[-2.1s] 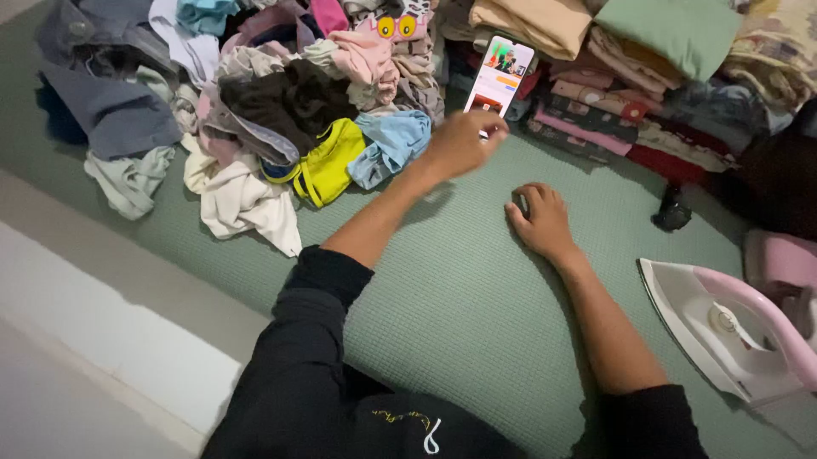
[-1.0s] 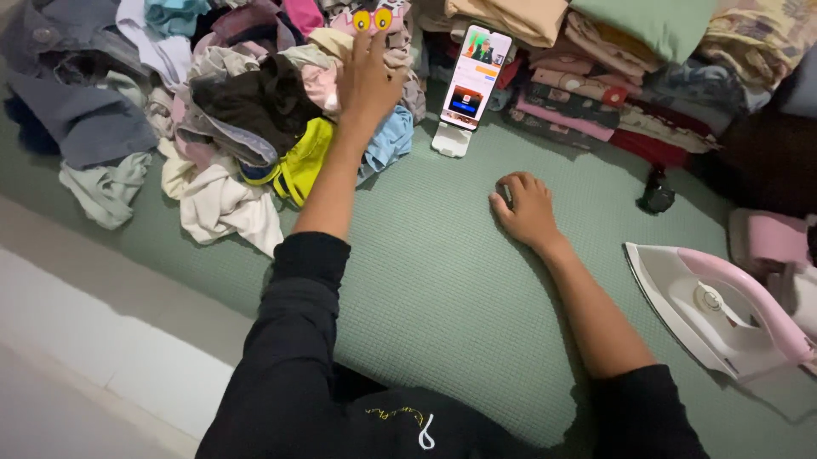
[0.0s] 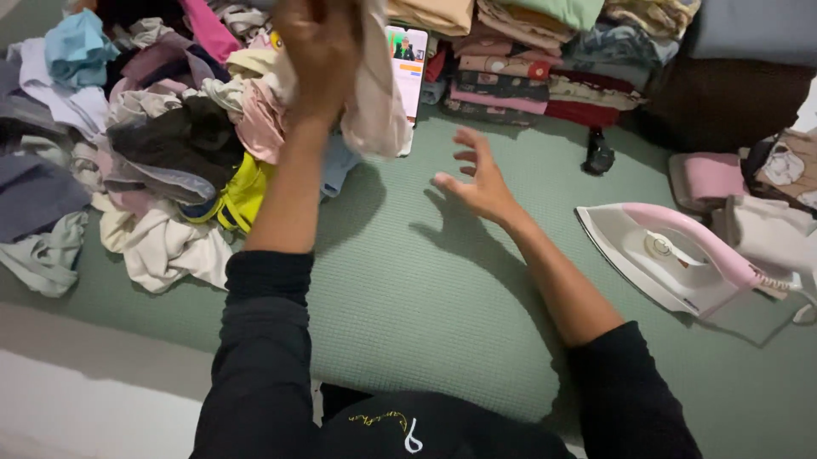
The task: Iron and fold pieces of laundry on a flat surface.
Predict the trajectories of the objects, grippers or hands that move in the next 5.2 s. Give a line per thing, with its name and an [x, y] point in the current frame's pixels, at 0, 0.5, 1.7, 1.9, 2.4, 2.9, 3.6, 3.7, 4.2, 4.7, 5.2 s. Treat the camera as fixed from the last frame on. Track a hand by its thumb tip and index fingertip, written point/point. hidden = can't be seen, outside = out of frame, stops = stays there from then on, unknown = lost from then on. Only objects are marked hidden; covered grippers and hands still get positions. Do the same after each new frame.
pale pink underwear: [368, 83] [476, 232] [480, 220] [468, 218] [481, 223] [496, 165] [492, 201] [495, 204] [581, 182] [518, 228] [551, 175]
pink and white iron: [666, 255] [666, 255] [663, 236] [688, 260] [776, 283] stops
left hand: outside/[343, 9] [391, 168]/[384, 136] [448, 207]/[449, 207] [436, 184]/[441, 192] [500, 176]/[495, 179] [452, 83]/[454, 68] [503, 128]/[533, 124] [519, 162]/[550, 137] [459, 201]/[471, 193] [402, 261]/[422, 253] [417, 136]/[406, 137]
right hand: [436, 177]/[450, 141] [503, 198]/[500, 191] [650, 222]/[678, 201] [683, 236]/[705, 221] [546, 211]/[561, 167] [599, 181]/[610, 176] [508, 183]/[540, 154] [540, 173]/[551, 163] [690, 170]/[707, 159] [605, 281]/[612, 256] [731, 181]/[729, 169]

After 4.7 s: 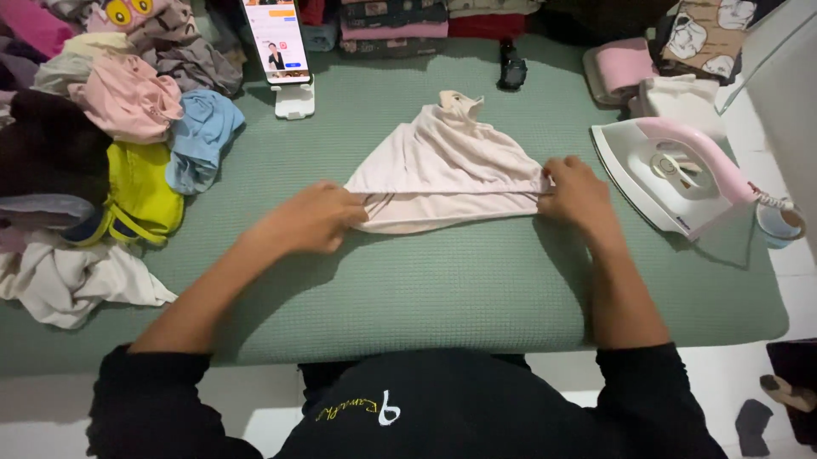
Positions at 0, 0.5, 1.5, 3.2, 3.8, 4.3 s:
pale pink underwear: [449, 172] [463, 108] [417, 17] [445, 15] [444, 207] [435, 198]
left hand: [338, 235]/[357, 222] [307, 96]/[295, 100] [264, 62]/[272, 55] [237, 4]/outside [355, 246]/[356, 228] [421, 107]/[408, 77]
right hand: [545, 204]/[548, 177] [642, 74]/[639, 62] [601, 26]/[597, 35] [625, 19]/outside [568, 238]/[556, 212] [441, 102]/[452, 111]

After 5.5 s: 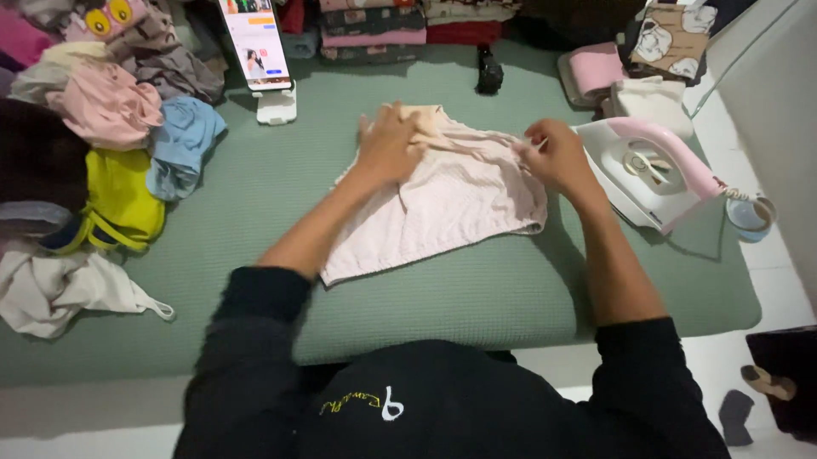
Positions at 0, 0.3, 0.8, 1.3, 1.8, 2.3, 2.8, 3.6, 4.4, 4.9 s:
pale pink underwear: [440, 198] [435, 189] [431, 202] [434, 149] [423, 142] [424, 160] [425, 171] [425, 152] [426, 150] [431, 139]
left hand: [426, 147]/[418, 112] [356, 277]/[353, 253] [321, 256]/[330, 237] [317, 74]/[320, 99] [395, 234]/[400, 207] [412, 239]/[406, 231] [343, 119]/[343, 109] [342, 95]/[335, 72] [339, 160]/[330, 141] [318, 154]/[324, 140]
right hand: [519, 148]/[530, 135] [530, 248]/[521, 221] [601, 236]/[592, 230] [557, 50]/[559, 36] [484, 219]/[491, 197] [483, 248]/[484, 241] [491, 120]/[498, 99] [500, 87]/[508, 80] [526, 165]/[531, 141] [540, 158]/[542, 152]

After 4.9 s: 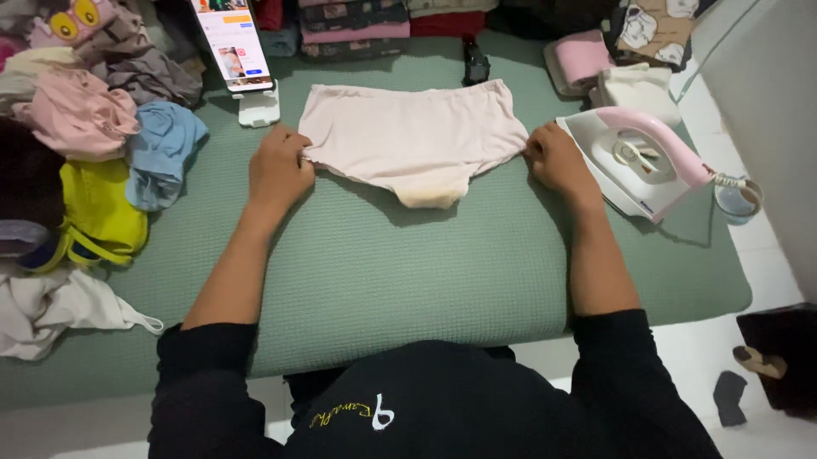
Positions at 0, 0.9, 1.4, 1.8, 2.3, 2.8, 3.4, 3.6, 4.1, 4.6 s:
pink and white iron: [638, 158] [638, 158] [638, 158] [638, 158] [638, 158] [638, 158] [638, 158] [638, 163] [611, 159] [454, 109]
left hand: [303, 157]/[308, 143] [426, 147]/[426, 136] [441, 90]/[436, 81] [433, 79]/[434, 72] [380, 83]/[373, 80] [378, 97]/[373, 71] [372, 144]/[353, 114] stops
right hand: [529, 151]/[530, 145] [453, 208]/[443, 176] [449, 138]/[458, 112] [491, 69]/[501, 65] [427, 105]/[435, 74] [443, 116]/[453, 93] [544, 149]/[579, 141] [584, 176]/[626, 163] [548, 158]/[583, 146] [405, 118]/[430, 89]

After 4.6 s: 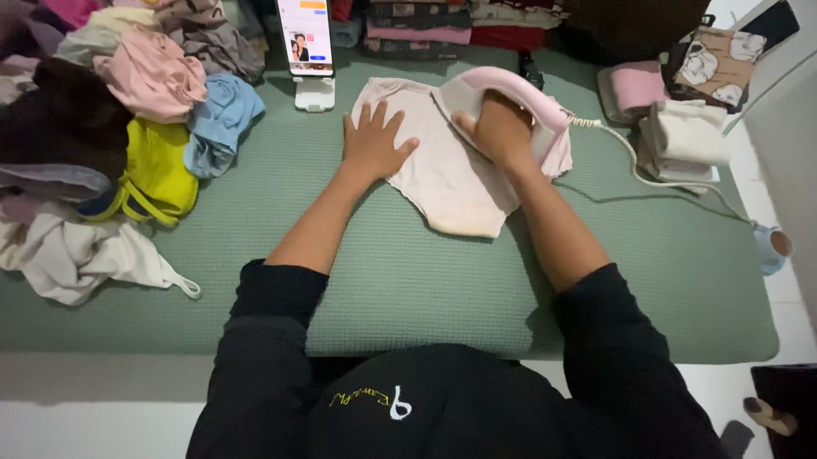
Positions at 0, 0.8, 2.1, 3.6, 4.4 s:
pale pink underwear: [449, 159] [449, 159] [462, 150] [463, 212] [463, 211]
pink and white iron: [503, 117] [650, 170] stops
left hand: [416, 144]/[400, 112] [411, 146]/[396, 114] [437, 227]/[440, 215] [366, 129]/[364, 120] [362, 184]/[341, 160]
right hand: [454, 120]/[481, 95] [593, 156]/[636, 142] [489, 231]/[482, 214] [554, 141]/[557, 142] [489, 187]/[498, 155]

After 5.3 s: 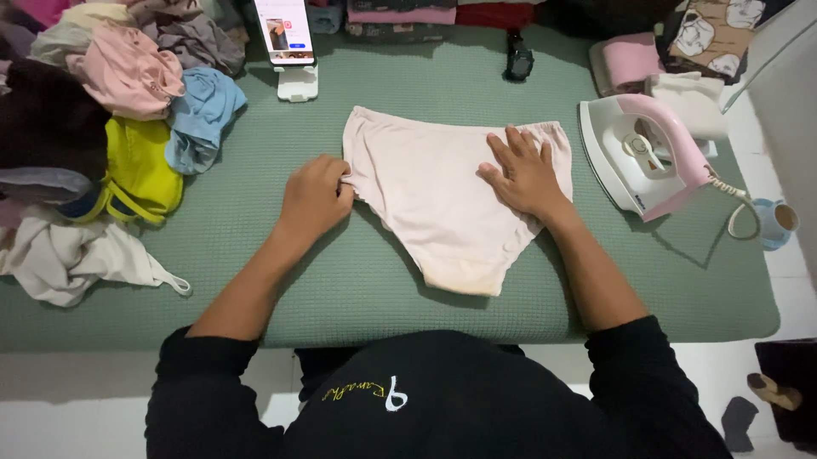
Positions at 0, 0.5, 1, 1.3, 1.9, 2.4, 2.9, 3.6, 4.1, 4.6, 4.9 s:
pink and white iron: [642, 154] [642, 154] [642, 154] [642, 154] [642, 154] [642, 154] [642, 154] [638, 153] [605, 153] [517, 142] [521, 166]
left hand: [343, 183]/[344, 173] [341, 170]/[346, 148] [406, 170]/[400, 135] [406, 168]/[400, 133] [405, 168]/[399, 132] [405, 169]/[398, 134] [404, 169]/[398, 133] [358, 100]/[352, 103] [381, 116]/[379, 104] [398, 156]/[386, 121] [395, 153]/[388, 123]
right hand: [480, 170]/[491, 138] [492, 168]/[507, 135] [532, 156]/[547, 129] [571, 211]/[575, 194] [571, 211]/[567, 190] [569, 128]/[565, 127] [499, 178]/[508, 146] [590, 150]/[629, 142] [551, 154]/[586, 140] [469, 152]/[498, 125] [475, 180]/[498, 147]

